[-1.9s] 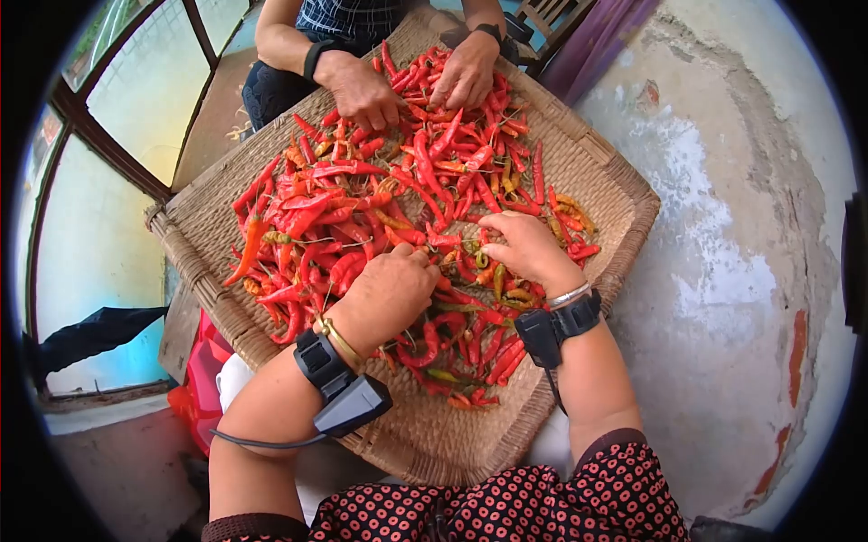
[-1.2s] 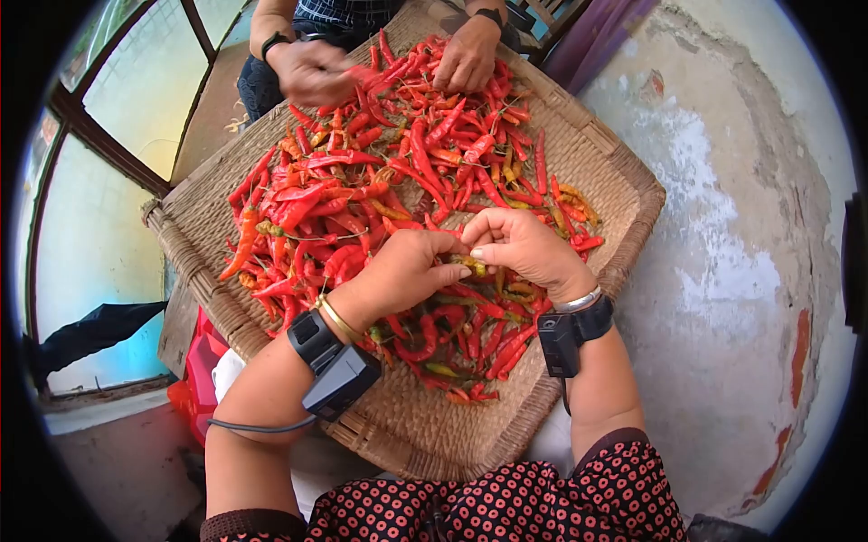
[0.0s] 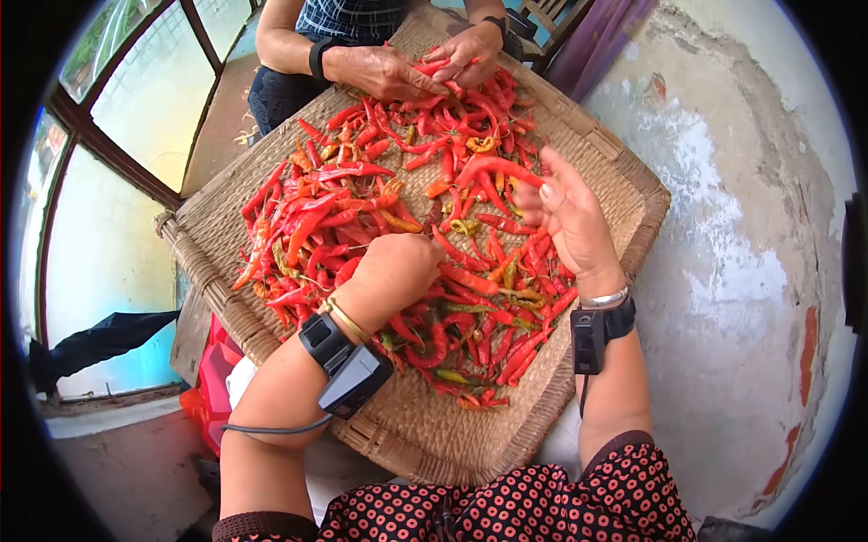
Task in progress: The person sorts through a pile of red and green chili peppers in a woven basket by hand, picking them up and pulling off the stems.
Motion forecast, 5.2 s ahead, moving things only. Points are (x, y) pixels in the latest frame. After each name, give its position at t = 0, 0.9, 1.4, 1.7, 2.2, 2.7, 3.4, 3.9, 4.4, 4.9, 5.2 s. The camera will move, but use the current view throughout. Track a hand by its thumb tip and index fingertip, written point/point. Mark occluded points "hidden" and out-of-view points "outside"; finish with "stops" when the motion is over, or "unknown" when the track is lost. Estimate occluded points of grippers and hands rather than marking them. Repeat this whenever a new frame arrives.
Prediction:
long orange-red chili: (465, 278) (434, 182) (434, 182) (434, 182) (434, 182) (434, 182) (434, 182) (434, 182) (434, 182) (434, 182) hidden
short red chili: hidden hidden (456, 235) (477, 233) hidden hidden hidden hidden hidden hidden hidden
shriveled dark red chili: hidden hidden hidden hidden hidden hidden (501, 193) (467, 152) stops
left hand: (429, 267)/(423, 263) (384, 224)/(383, 194) (439, 248)/(444, 228) (434, 243)/(432, 222) (435, 269)/(431, 229) (433, 274)/(430, 239) (435, 253)/(437, 233) (429, 272)/(422, 257) (449, 271)/(452, 249) (460, 269)/(452, 267) (441, 213)/(439, 194)
right hand: (545, 186)/(536, 157) (503, 213)/(511, 180) (473, 240)/(468, 216) (495, 221)/(490, 218) (483, 223)/(482, 197) (473, 235)/(468, 216) (495, 201)/(491, 213) (475, 265)/(476, 252) (486, 260)/(486, 254) (490, 228)/(482, 218) (480, 255)/(477, 236)

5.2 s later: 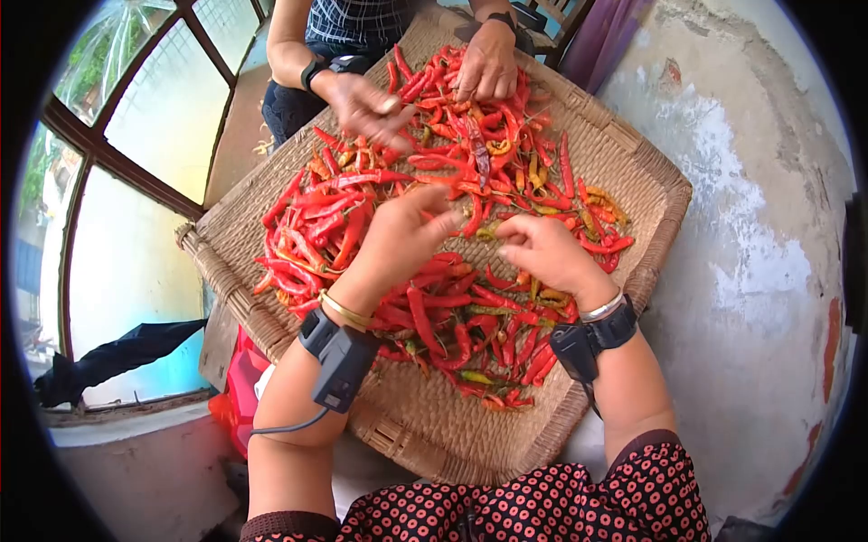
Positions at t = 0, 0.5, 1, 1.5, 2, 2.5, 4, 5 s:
slender yellow-green chili: hidden hidden hidden hidden (527, 244) (480, 138) stops
left hand: (458, 216)/(456, 197) (493, 289)/(492, 262) (440, 181)/(441, 164) (453, 284)/(453, 257) (465, 254)/(464, 249) (458, 221)/(468, 220) (456, 273)/(442, 261) (439, 226)/(431, 210)
right hand: (500, 256)/(497, 237) (496, 253)/(495, 258) (513, 256)/(513, 236) (513, 266)/(521, 258) (537, 207)/(525, 197) (486, 275)/(480, 261) (483, 276)/(475, 264) (494, 251)/(497, 263)

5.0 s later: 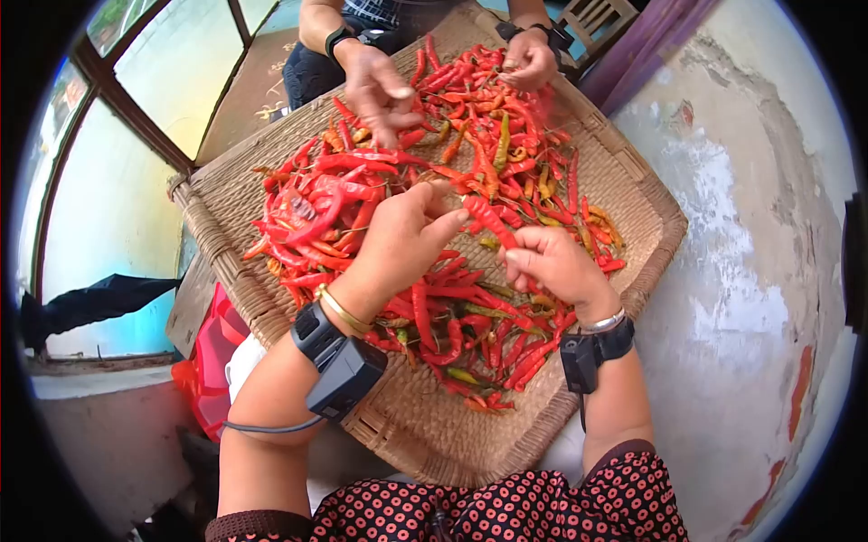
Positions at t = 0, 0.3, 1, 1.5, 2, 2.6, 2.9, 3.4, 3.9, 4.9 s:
long red chili: (572, 183) (572, 183) (572, 183) (572, 183) (574, 183) (565, 148) (495, 188) hidden hidden hidden
left hand: (459, 216)/(450, 199) (430, 280)/(420, 261) (471, 289)/(478, 268) (459, 297)/(462, 269) (466, 307)/(467, 277) (459, 302)/(463, 271) (456, 299)/(456, 282) (465, 281)/(464, 275) (496, 268)/(492, 259) (441, 289)/(459, 276)
right hand: (507, 250)/(507, 262) (524, 249)/(529, 237) (561, 201)/(553, 194) (559, 231)/(563, 224) (574, 178)/(579, 174) (557, 160)/(557, 163) (496, 200)/(504, 164) (475, 182)/(475, 155) (508, 273)/(498, 273) (498, 302)/(490, 272)

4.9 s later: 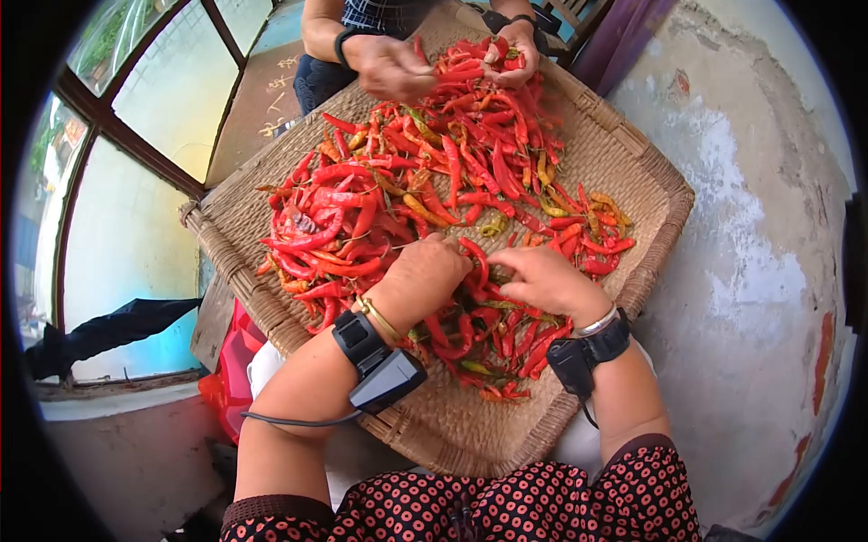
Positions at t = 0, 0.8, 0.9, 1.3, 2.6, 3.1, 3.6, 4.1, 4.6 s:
thick red chili: hidden (482, 204) (473, 216) (483, 249) hidden hidden hidden hidden hidden
small red chili: hidden hidden hidden hidden hidden (472, 252) (502, 260) hidden hidden
left hand: (446, 284)/(463, 269) (481, 231)/(478, 227) (478, 226)/(479, 220) (486, 240)/(483, 245) (494, 268)/(491, 251) (472, 289)/(463, 275) (498, 266)/(495, 263) (458, 278)/(446, 265) (491, 242)/(498, 223)
right hand: (502, 292)/(492, 263) (538, 206)/(530, 186) (497, 248)/(489, 244) (495, 289)/(510, 296) (514, 233)/(515, 240) (522, 221)/(520, 199) (508, 268)/(500, 266) (513, 238)/(514, 215) (496, 265)/(491, 255)

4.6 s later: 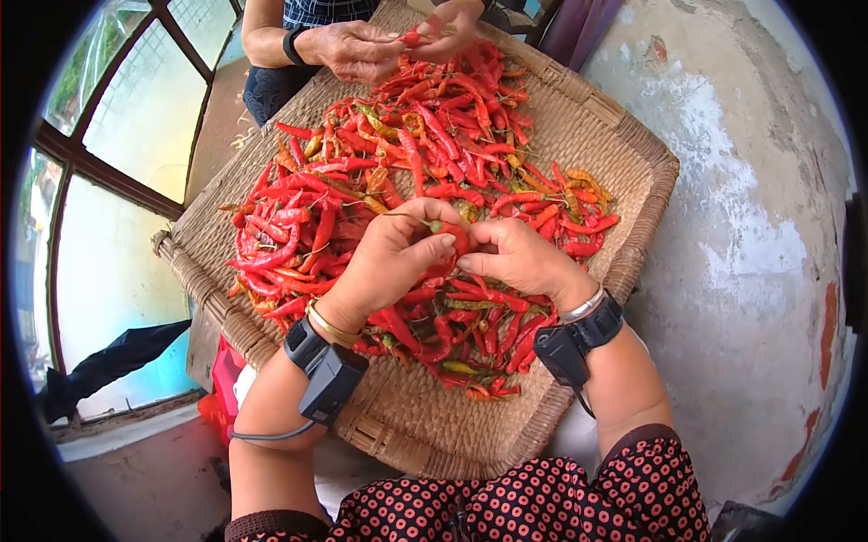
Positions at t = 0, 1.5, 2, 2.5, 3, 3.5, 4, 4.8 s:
left hand: (451, 242)/(458, 219) (435, 285)/(417, 274) (455, 263)/(446, 244) (458, 311)/(459, 281) (425, 282)/(426, 280) (443, 247)/(448, 233) (399, 285)/(396, 273) (442, 267)/(441, 249)
right hand: (462, 265)/(458, 253) (505, 176)/(509, 147) (461, 258)/(456, 243) (501, 193)/(505, 153) (481, 229)/(474, 208) (470, 261)/(462, 253) (468, 242)/(466, 220) (480, 256)/(474, 244)

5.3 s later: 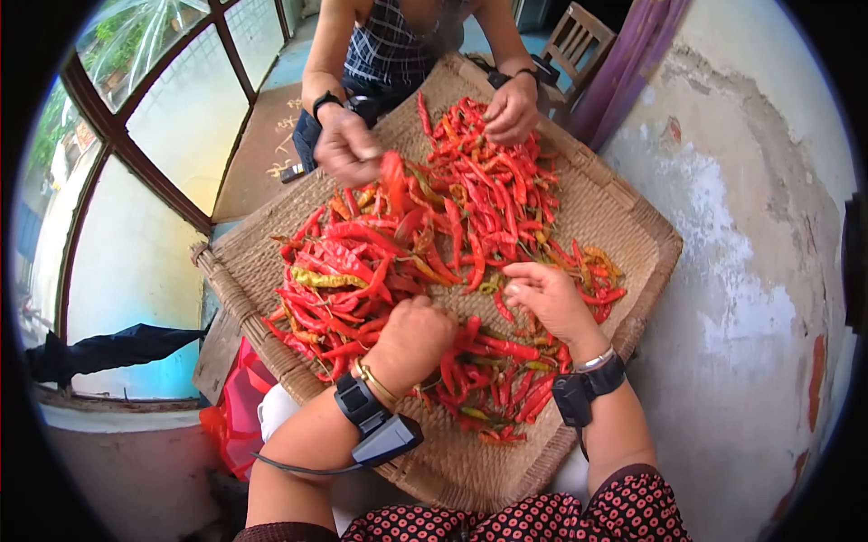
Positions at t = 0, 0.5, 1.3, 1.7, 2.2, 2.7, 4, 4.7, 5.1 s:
large red chili: hidden hidden hidden hidden (519, 307) (478, 297) hidden hidden hidden
left hand: (444, 339)/(445, 328) (483, 339)/(484, 320) (473, 330)/(460, 306) (464, 328)/(464, 323) (479, 325)/(470, 318) (482, 291)/(484, 300) (483, 328)/(471, 328) (460, 375)/(452, 356) (474, 382)/(470, 371)
right hand: (511, 290)/(504, 272) (485, 331)/(480, 315) (499, 313)/(492, 294) (510, 353)/(514, 341) (540, 313)/(539, 305) (504, 317)/(504, 314) (534, 292)/(531, 276) (497, 364)/(505, 349) (501, 343)/(508, 328)

